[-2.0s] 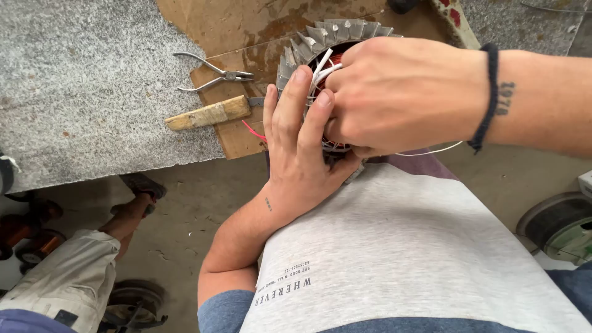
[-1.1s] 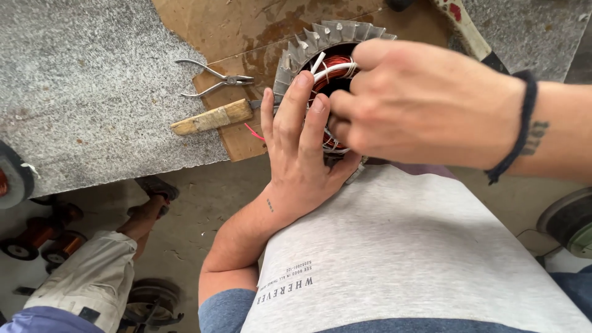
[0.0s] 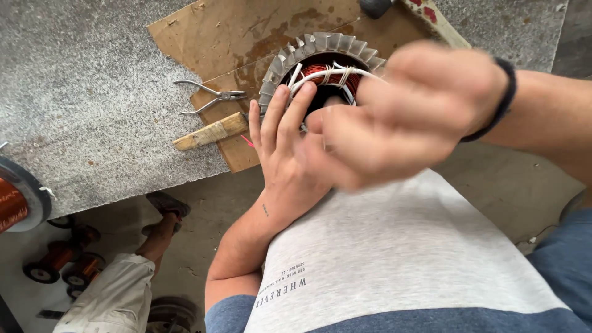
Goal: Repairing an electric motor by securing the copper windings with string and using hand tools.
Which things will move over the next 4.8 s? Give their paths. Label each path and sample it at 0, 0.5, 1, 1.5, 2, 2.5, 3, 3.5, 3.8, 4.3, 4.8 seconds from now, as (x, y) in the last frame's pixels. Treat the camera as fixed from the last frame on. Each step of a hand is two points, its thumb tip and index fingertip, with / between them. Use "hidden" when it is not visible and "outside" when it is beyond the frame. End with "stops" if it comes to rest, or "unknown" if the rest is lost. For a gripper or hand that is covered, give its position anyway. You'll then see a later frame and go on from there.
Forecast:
finned electric motor stator: (326, 100) (331, 100) (332, 99) (333, 95) (319, 97) (310, 103) (316, 103) (322, 110) (314, 101) (324, 112) (323, 99)
white binding string: (326, 146) (346, 169) (350, 164) (341, 175) (408, 129) (369, 79) (368, 95) (328, 91) (344, 138) (346, 132) (334, 155)
left hand: (327, 142)/(328, 120) (352, 139)/(338, 138) (354, 143)/(343, 139) (346, 172)/(339, 164) (378, 149)/(334, 161) (343, 109)/(319, 138) (348, 113)/(320, 137) (306, 109)/(284, 140) (322, 139)/(293, 153) (329, 136)/(303, 151) (336, 170)/(302, 187)
right hand: (332, 142)/(310, 134) (361, 244)/(347, 218) (387, 254)/(369, 199) (375, 239)/(360, 190) (315, 101)/(264, 33) (309, 82)/(288, 50) (306, 58)/(306, 59) (290, 74)/(249, 29) (302, 72)/(283, 49) (292, 70)/(272, 34) (340, 158)/(335, 130)

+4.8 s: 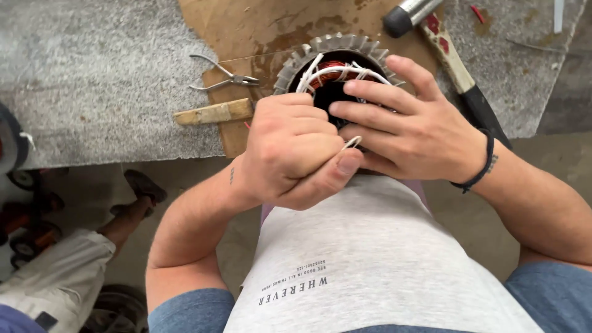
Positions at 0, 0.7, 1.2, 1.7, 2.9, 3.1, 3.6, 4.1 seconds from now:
finned electric motor stator: (340, 100) (337, 98) (342, 94) (349, 93) (331, 93) (332, 90) (322, 75) (322, 75)
white binding string: (352, 142) (352, 163) (387, 166) (380, 192) (325, 151) (320, 150) (320, 150) (313, 121)
left hand: (354, 154)/(313, 171) (356, 177)/(315, 186) (390, 211)/(330, 209) (392, 264)/(337, 247) (376, 284)/(336, 254) (366, 278)/(326, 251) (358, 258)/(325, 252) (370, 243)/(345, 241)
right hand: (347, 157)/(346, 131) (341, 173)/(356, 124) (339, 182)/(345, 125) (370, 216)/(336, 155) (343, 186)/(358, 116) (340, 182)/(356, 120) (391, 173)/(382, 111) (345, 144)/(340, 156)

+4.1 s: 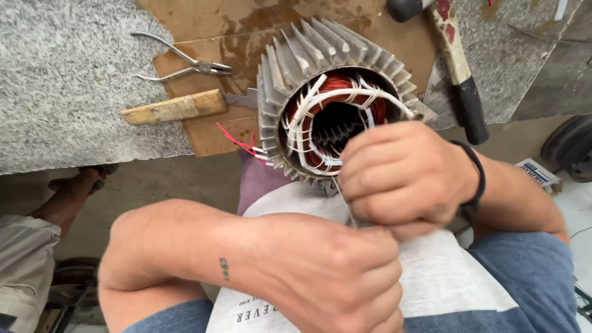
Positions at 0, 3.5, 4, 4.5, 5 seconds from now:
finned electric motor stator: (335, 106) (335, 106) (335, 106) (279, 88) (226, 143)
white binding string: (346, 203) hidden (248, 193) stops
tapered dark wooden stick: hidden outside outside (38, 210) (100, 207)
left hand: (396, 312)/(365, 299) outside unknown
right hand: (383, 232)/(359, 210) (176, 211)/(183, 206) (326, 30)/outside (314, 59)/outside (277, 106)/(245, 79)

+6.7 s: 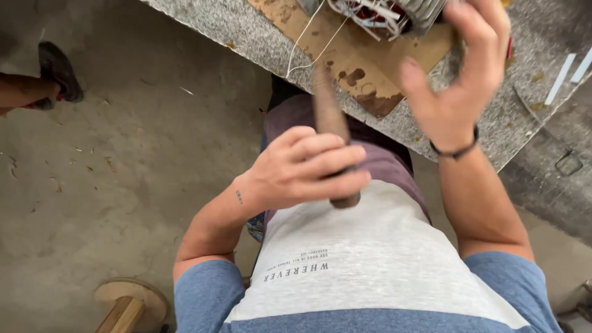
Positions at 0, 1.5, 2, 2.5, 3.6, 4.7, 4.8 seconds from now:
tapered dark wooden stick: (333, 137) (325, 70) (330, 73) (327, 71) (320, 76) (321, 65) (323, 61)
soft-faced mallet: hidden (470, 74) (434, 125) (399, 114) (387, 113) (488, 170) (479, 172)
left hand: (354, 175)/(363, 174) (325, 93)/(323, 97) (328, 91)/(325, 92) (327, 86)/(321, 84) (323, 85)/(311, 83) (322, 85)/(316, 89) (324, 85)/(317, 90)
right hand: (404, 57)/(436, 19) (449, 76)/(467, 68) (405, 138)/(399, 126) (386, 125)/(383, 126) (381, 119)/(373, 112) (455, 190)/(442, 142) (444, 161)/(441, 139)

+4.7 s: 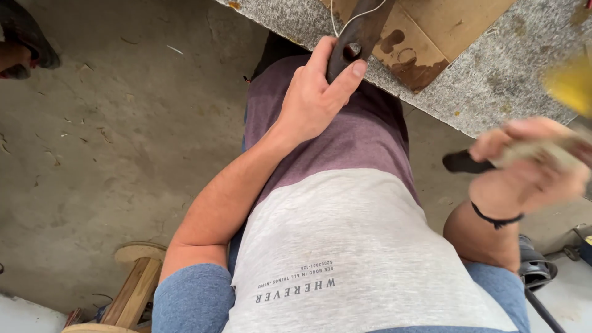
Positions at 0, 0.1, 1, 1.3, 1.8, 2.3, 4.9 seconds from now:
white binding string: (342, 23) (342, 23) (342, 23) (342, 23) (342, 23) (342, 23) outside
tapered dark wooden stick: (359, 35) (363, 31) (363, 30) (362, 27) (360, 20) (331, 88) outside
soft-faced mallet: (541, 153) (533, 156) (461, 97) (484, 107) (507, 121) (544, 80) outside
left hand: (362, 65)/(348, 66) (365, 64)/(350, 67) (354, 75)/(350, 83) (356, 67)/(346, 67) (353, 59)/(340, 57) (297, 125)/(288, 107) unknown
right hand: (516, 188)/(502, 129) (507, 156)/(500, 125) (453, 120)/(432, 124) (489, 126)/(465, 116) (488, 111)/(461, 109) (537, 98)/(505, 105) (540, 18)/(480, 33)

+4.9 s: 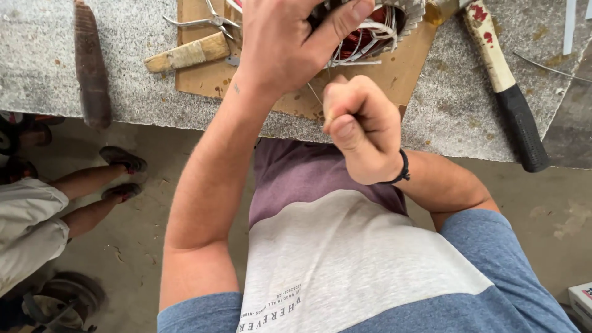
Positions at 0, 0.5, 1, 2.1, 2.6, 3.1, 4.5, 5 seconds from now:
finned electric motor stator: hidden (351, 5) outside (352, 22) (354, 16) (354, 16) (351, 3) (345, 8)
white binding string: (314, 93) (322, 84) (329, 65) (373, 60) (415, 62) (451, 64) (486, 35) (420, 136)
right hand: (340, 121)/(334, 125) (328, 146)/(324, 153) (352, 127)/(347, 134) (441, 76)/(426, 104) (547, 153)/(510, 171) (390, 11)/outside (416, 40)/(404, 59) (404, 65)/(394, 60)

